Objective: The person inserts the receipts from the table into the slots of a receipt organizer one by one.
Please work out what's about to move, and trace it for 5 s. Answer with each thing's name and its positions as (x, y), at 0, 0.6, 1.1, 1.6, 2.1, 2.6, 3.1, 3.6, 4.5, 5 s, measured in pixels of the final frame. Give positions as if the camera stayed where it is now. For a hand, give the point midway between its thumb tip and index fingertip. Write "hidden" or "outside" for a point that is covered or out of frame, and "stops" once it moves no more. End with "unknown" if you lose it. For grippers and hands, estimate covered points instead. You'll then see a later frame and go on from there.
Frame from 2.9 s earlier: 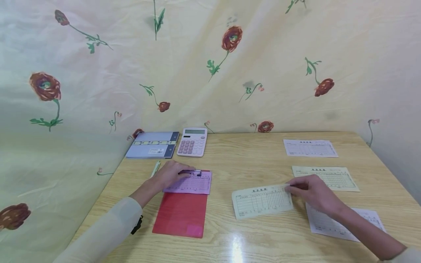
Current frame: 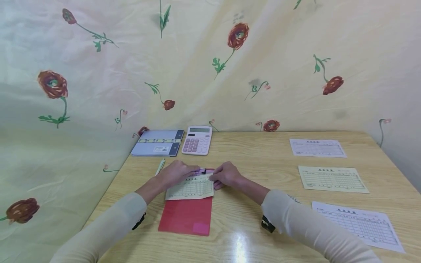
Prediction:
right hand: (217, 178) (218, 178) (219, 176) (219, 177) (219, 178) (219, 178) (218, 176) (218, 173) (221, 172) (230, 162)

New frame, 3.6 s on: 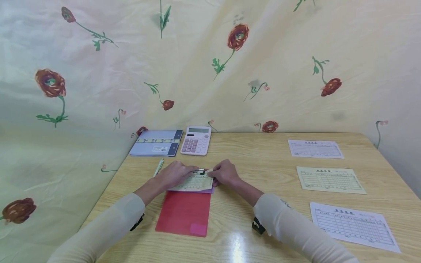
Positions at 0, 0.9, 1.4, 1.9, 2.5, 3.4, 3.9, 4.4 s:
right hand: (216, 173) (220, 172) (229, 163) (250, 154) (294, 149) (342, 144) stops

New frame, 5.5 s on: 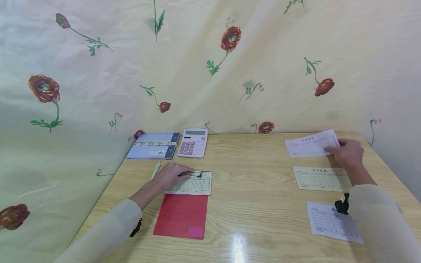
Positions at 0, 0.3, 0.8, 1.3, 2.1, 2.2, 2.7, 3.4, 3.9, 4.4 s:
white receipt: (312, 144) (307, 141) (291, 140) (265, 157) (241, 186) (240, 186) (240, 185) (240, 181) (221, 183) (199, 194)
right hand: (339, 144) (333, 142) (314, 141) (288, 158) (272, 178) (270, 178) (264, 179) (265, 172) (245, 173) (223, 183)

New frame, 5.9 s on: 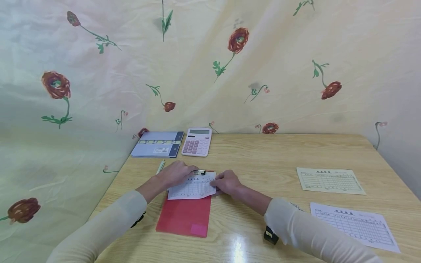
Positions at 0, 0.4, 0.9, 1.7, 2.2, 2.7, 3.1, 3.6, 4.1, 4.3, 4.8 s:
right hand: (218, 185) (218, 185) (218, 184) (217, 184) (216, 184) (218, 187) (229, 181) (249, 163) (279, 153) (298, 154) (340, 163)

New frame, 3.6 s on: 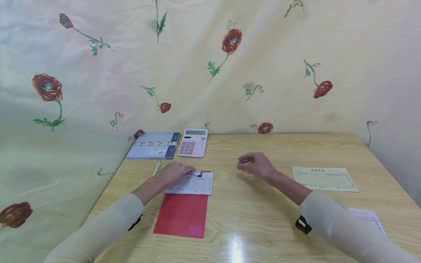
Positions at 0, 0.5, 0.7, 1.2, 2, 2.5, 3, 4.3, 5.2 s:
pale green receipt: (324, 179) (324, 179) (324, 179) (324, 179) (325, 178) (328, 176) (304, 166) (212, 193) (188, 191)
right hand: (244, 163) (274, 152) (292, 153) (334, 161) (345, 169) (348, 170) (326, 157) (233, 177) (215, 180)

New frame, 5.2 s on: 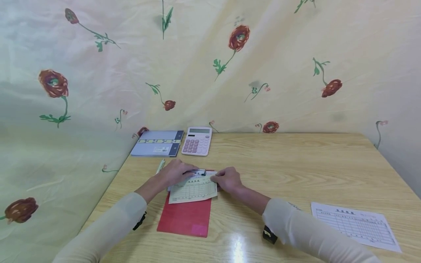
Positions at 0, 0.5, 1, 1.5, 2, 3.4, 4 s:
right hand: (219, 179) (219, 178) (219, 178) (219, 178) (218, 177) (252, 162) (294, 164)

